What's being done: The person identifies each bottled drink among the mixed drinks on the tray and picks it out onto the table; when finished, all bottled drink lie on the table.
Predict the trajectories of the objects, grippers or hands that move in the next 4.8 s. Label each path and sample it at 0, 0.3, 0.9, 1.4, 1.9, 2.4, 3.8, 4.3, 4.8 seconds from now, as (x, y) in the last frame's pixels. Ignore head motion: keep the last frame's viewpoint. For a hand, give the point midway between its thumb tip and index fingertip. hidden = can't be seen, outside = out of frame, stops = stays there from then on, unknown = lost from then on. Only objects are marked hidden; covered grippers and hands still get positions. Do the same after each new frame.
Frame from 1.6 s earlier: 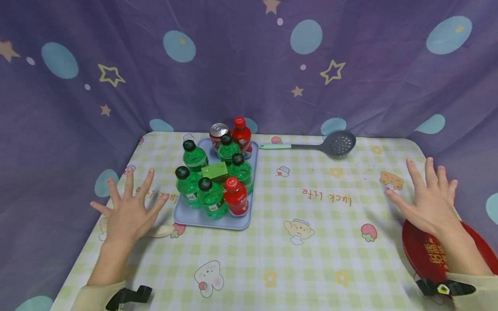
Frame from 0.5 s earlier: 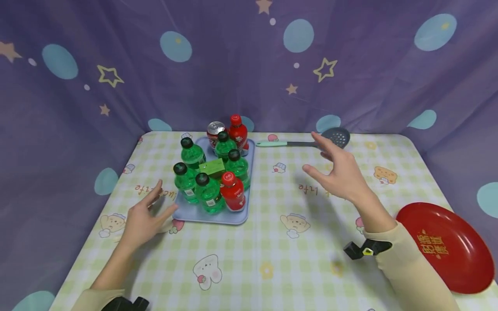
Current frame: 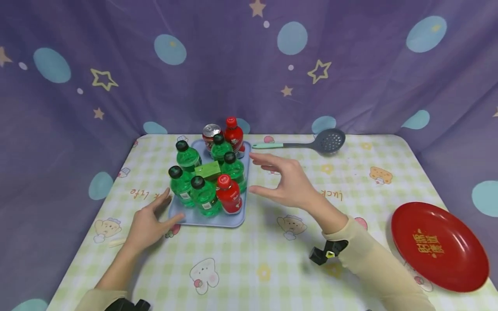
red drink bottle: (229, 195) (229, 195) (229, 194) (230, 194) (232, 194) (250, 177) (274, 150) stops
right hand: (244, 172) (228, 180) (216, 186) (217, 183) (220, 179) (240, 160) (267, 131) stops

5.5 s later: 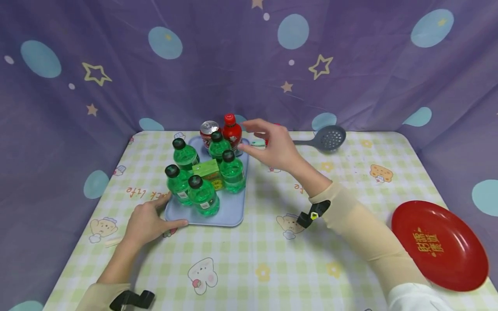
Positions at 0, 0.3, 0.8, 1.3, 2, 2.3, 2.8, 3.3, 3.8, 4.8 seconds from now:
green soda bottle with black cap: (232, 172) (232, 172) (232, 172) (232, 172) (234, 170) (240, 167) (262, 160) (292, 154) (306, 147) (303, 144)
right hand: (235, 137) (226, 152) (220, 164) (222, 168) (224, 165) (230, 160) (253, 158) (284, 151) (299, 142) (296, 138)

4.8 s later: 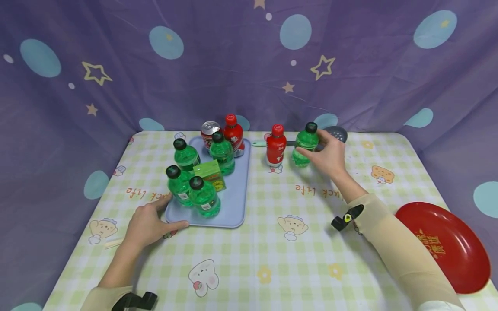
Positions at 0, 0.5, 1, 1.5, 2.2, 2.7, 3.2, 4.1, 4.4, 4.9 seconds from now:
right hand: (298, 139) (296, 139) (295, 140) (297, 138) (288, 105) (257, 100) (229, 113) (210, 136) (209, 139) (208, 141)

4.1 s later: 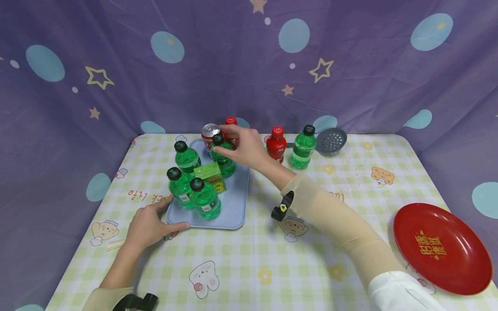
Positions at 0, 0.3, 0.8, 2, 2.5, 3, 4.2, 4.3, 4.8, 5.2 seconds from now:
green soda bottle with black cap: (223, 156) (222, 156) (223, 156) (226, 156) (239, 152) (253, 158) (316, 150) (320, 151) (335, 146) (336, 146)
right hand: (210, 138) (209, 141) (208, 143) (212, 141) (227, 135) (242, 142) (314, 132) (319, 131) (336, 126) (339, 125)

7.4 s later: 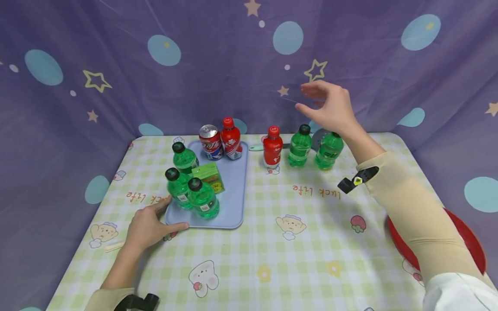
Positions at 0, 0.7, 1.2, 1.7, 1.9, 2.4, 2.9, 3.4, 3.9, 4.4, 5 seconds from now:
red drink bottle: (231, 139) (231, 139) (231, 139) (231, 139) (231, 139) (230, 138) (230, 138) (231, 140) (242, 133) (280, 126) (319, 123)
right hand: (293, 98) (237, 102) (217, 112) (217, 121) (218, 125) (221, 131) (221, 132) (222, 136) (233, 130) (273, 120) (312, 117)

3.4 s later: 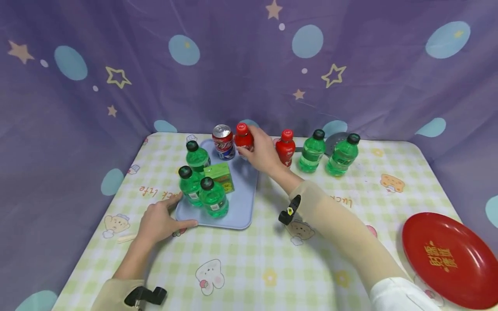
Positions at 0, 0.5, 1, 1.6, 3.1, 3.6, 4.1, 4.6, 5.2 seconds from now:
red drink bottle: (244, 142) (256, 136) (296, 131) (335, 129) (390, 139) (385, 148) (380, 156) (377, 158) (378, 159)
right hand: (235, 137) (247, 132) (288, 124) (329, 122) (387, 130) (382, 139) (375, 147) (372, 150) (373, 152)

